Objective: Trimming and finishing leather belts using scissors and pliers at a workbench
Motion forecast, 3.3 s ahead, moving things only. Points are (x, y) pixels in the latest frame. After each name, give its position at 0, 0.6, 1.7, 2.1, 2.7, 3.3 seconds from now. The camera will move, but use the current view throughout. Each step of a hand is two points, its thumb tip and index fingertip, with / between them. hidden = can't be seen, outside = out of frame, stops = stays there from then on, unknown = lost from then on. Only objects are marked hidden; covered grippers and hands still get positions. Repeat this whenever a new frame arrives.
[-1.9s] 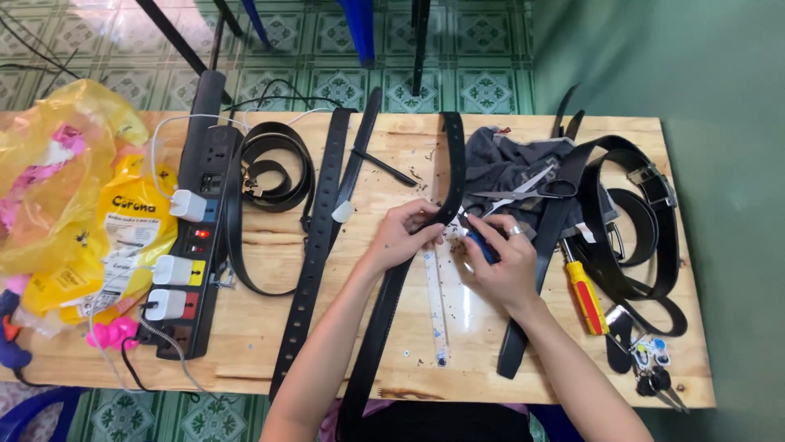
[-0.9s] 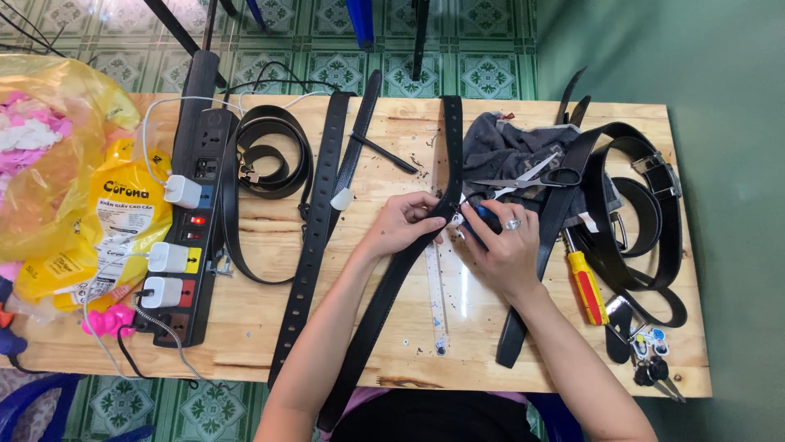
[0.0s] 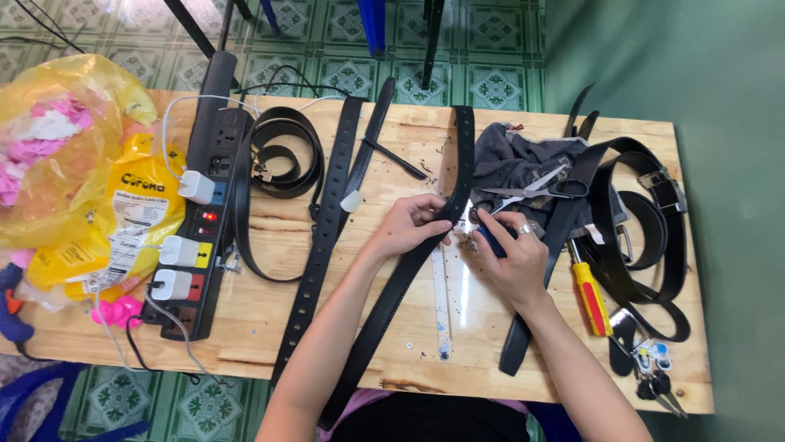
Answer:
blue-handled cutting tool: (492, 235) (480, 241) (492, 213) (490, 154) (492, 227) (491, 229)
left hand: (452, 227)/(455, 213) (445, 220)/(444, 205) (446, 215)/(442, 197) stops
right hand: (476, 232)/(480, 213) (464, 240)/(465, 224) (477, 208)/(474, 190) (469, 143)/(464, 115) (476, 226)/(477, 210) (476, 227)/(476, 214)

